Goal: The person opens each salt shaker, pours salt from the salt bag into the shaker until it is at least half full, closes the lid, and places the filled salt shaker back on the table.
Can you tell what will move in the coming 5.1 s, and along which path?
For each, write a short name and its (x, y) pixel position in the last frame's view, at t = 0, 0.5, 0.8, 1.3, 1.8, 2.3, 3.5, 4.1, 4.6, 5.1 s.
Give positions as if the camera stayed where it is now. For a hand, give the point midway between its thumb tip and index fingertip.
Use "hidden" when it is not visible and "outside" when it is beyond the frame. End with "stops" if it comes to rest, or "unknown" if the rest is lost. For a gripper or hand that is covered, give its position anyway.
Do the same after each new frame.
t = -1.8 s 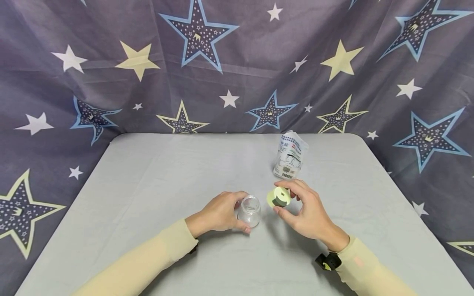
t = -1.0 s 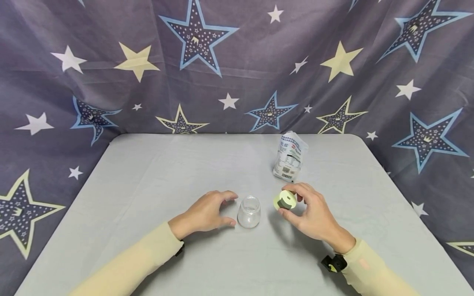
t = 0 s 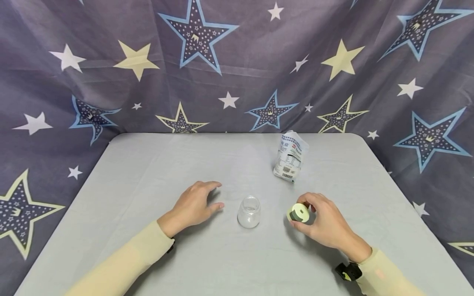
light green salt shaker lid: (298, 215) (303, 224) (303, 229) stops
left hand: (217, 194) (215, 192) (214, 192) (215, 190) (222, 187) (228, 183) (253, 157) (262, 148) (268, 141) (272, 136)
right hand: (287, 215) (291, 226) (292, 231) (290, 230) (291, 217) (292, 211) (295, 200) (294, 195) (293, 192) (292, 186)

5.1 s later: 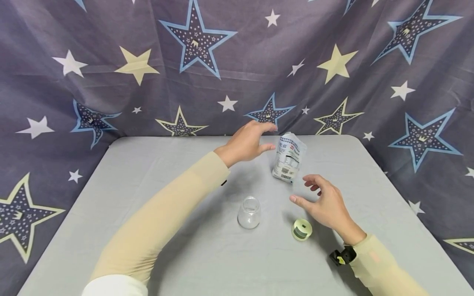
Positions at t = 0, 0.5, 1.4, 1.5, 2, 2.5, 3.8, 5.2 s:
left hand: (270, 138) (278, 133) (287, 134) (287, 135) (285, 139) (285, 143) (282, 143) (266, 151)
right hand: (291, 187) (291, 181) (290, 175) (290, 175) (289, 175) (285, 178) (282, 180) (292, 180)

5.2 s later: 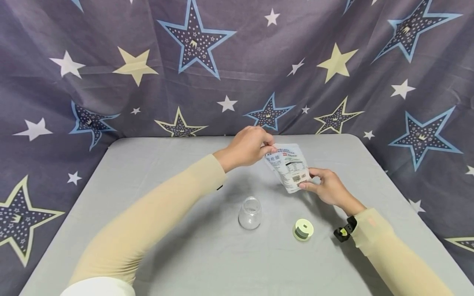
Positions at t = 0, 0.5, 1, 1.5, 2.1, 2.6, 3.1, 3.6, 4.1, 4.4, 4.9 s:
white printed salt bag: (290, 167) (289, 171) (290, 174) (289, 178) (288, 183) (287, 186) (285, 190) (283, 191) stops
left hand: (267, 152) (264, 159) (261, 163) (259, 168) (250, 177) (246, 183) (245, 189) (244, 192) stops
right hand: (292, 180) (295, 185) (297, 187) (300, 188) (302, 189) (304, 191) (305, 194) (305, 194) (306, 194) (304, 193) (303, 191)

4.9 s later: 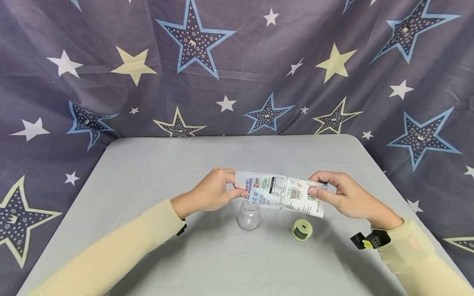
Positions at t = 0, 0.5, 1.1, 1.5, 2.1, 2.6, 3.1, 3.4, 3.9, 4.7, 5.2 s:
right hand: (302, 191) (301, 190) (300, 189) (299, 188) (297, 189) (297, 187) (295, 187) (295, 187) (295, 186) (294, 184) (293, 182)

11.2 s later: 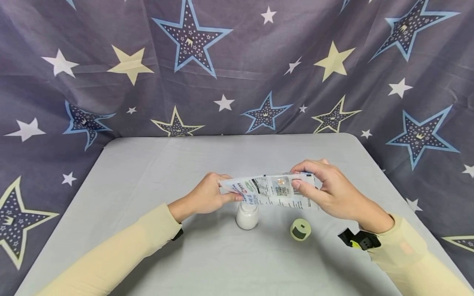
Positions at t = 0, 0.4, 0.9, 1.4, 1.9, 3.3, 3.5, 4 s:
white printed salt bag: (268, 190) (270, 191) (272, 191) (275, 192) (279, 193) (278, 198) stops
left hand: (238, 196) (238, 195) (238, 194) (239, 193) (240, 191) (240, 189) (242, 187) (246, 184)
right hand: (285, 180) (287, 181) (290, 184) (293, 187) (297, 190) (294, 206) (292, 209) (289, 211)

